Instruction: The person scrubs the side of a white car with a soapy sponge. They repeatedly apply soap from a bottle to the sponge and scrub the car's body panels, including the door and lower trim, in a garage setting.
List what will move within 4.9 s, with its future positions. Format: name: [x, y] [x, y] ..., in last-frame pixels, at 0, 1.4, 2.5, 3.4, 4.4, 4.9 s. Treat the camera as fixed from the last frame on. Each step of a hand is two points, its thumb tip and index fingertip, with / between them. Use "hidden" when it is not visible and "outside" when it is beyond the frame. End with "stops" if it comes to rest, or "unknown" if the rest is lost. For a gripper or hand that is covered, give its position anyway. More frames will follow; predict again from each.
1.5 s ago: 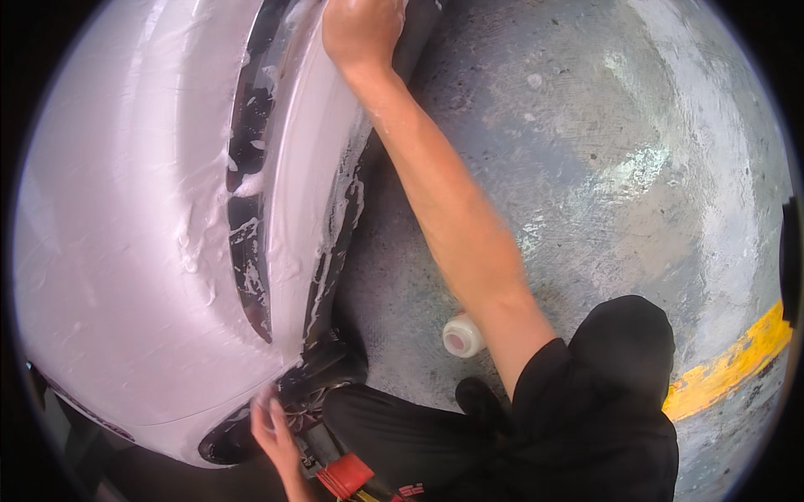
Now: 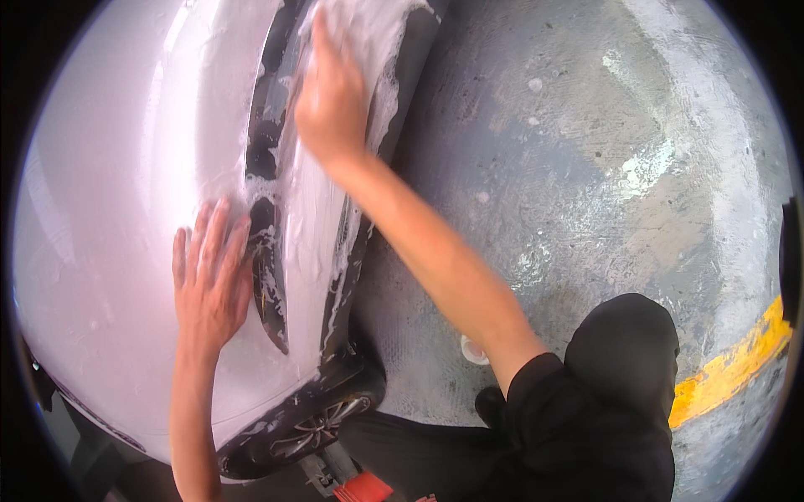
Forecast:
small blue soapy sponge: hidden [377, 5] [339, 96] outside [532, 14] [479, 112]
left hand: [233, 263]/[243, 217] [235, 289]/[241, 250] [251, 229]/[261, 176] [271, 133]/[210, 92] [441, 332]/[430, 318] [489, 396]/[482, 393]
right hand: [319, 67]/[330, 13] [354, 19]/outside [304, 124]/[317, 61] outside [520, 6]/[506, 12] [474, 85]/[448, 97]

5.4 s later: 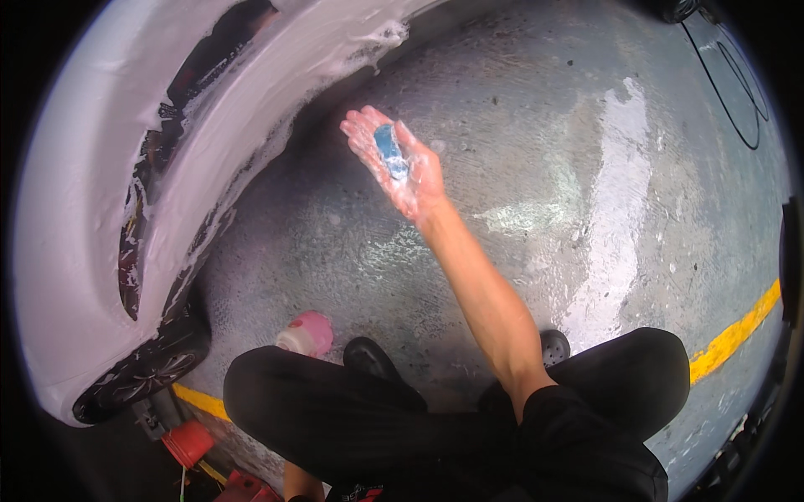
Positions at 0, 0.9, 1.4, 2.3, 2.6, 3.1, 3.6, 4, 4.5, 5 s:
small blue soapy sponge: [391, 151] [378, 164] [428, 144] outside hidden hidden hidden hidden hidden hidden
plastic bottle of pink soap: [305, 336] [381, 237] [409, 218] [416, 210] [415, 236] stops
left hand: [305, 348]/[301, 344] [374, 250]/[364, 226] [448, 192]/[420, 183] [412, 196]/[415, 178] [405, 239]/[405, 227] [396, 262]/[407, 249] [376, 299]/[397, 244] [322, 113]/[336, 92] [327, 92]/[339, 73] [264, 71]/[275, 36]
right hand: [402, 122]/[370, 115] [380, 142]/[353, 139] [443, 111]/[401, 115] outside outside outside [308, 20]/outside [302, 8]/outside outside [317, 12]/outside

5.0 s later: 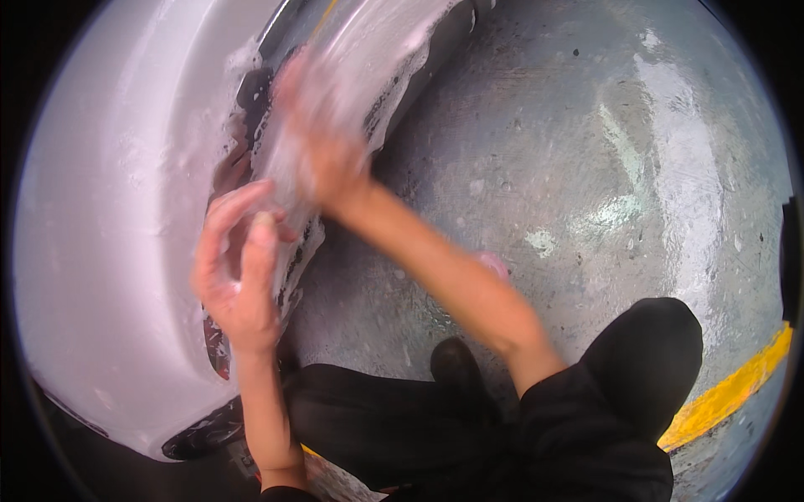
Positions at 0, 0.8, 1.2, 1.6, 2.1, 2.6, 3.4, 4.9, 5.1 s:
small blue soapy sponge: hidden hidden hidden hidden hidden hidden [301, 143] [374, 40] [365, 54]
left hand: [264, 218]/[262, 181] [245, 246]/[246, 212] [208, 272]/[201, 234] [210, 257]/[203, 220] [211, 251]/[204, 218] [242, 248]/[237, 214] [265, 225]/[264, 197] [308, 212]/[311, 188] [314, 213]/[317, 189]
right hand: [304, 116]/[310, 62] [394, 8]/outside [330, 98]/[325, 51] [273, 249]/[249, 241] [294, 231]/[273, 201] [334, 164]/[341, 122] [314, 177]/[317, 126] [336, 57]/[415, 7] [338, 58]/[416, 6]

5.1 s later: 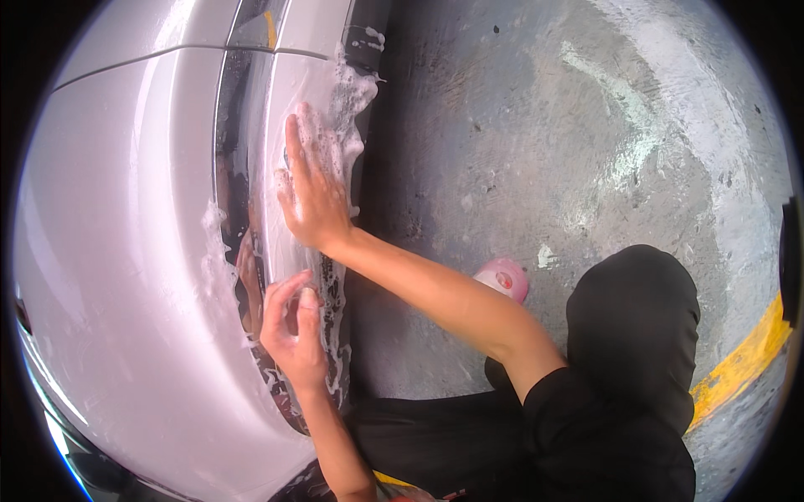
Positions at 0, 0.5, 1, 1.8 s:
right hand: [279, 165]/[305, 98] [264, 151]/[259, 101] [279, 121]/[287, 67] [261, 128]/[259, 64]

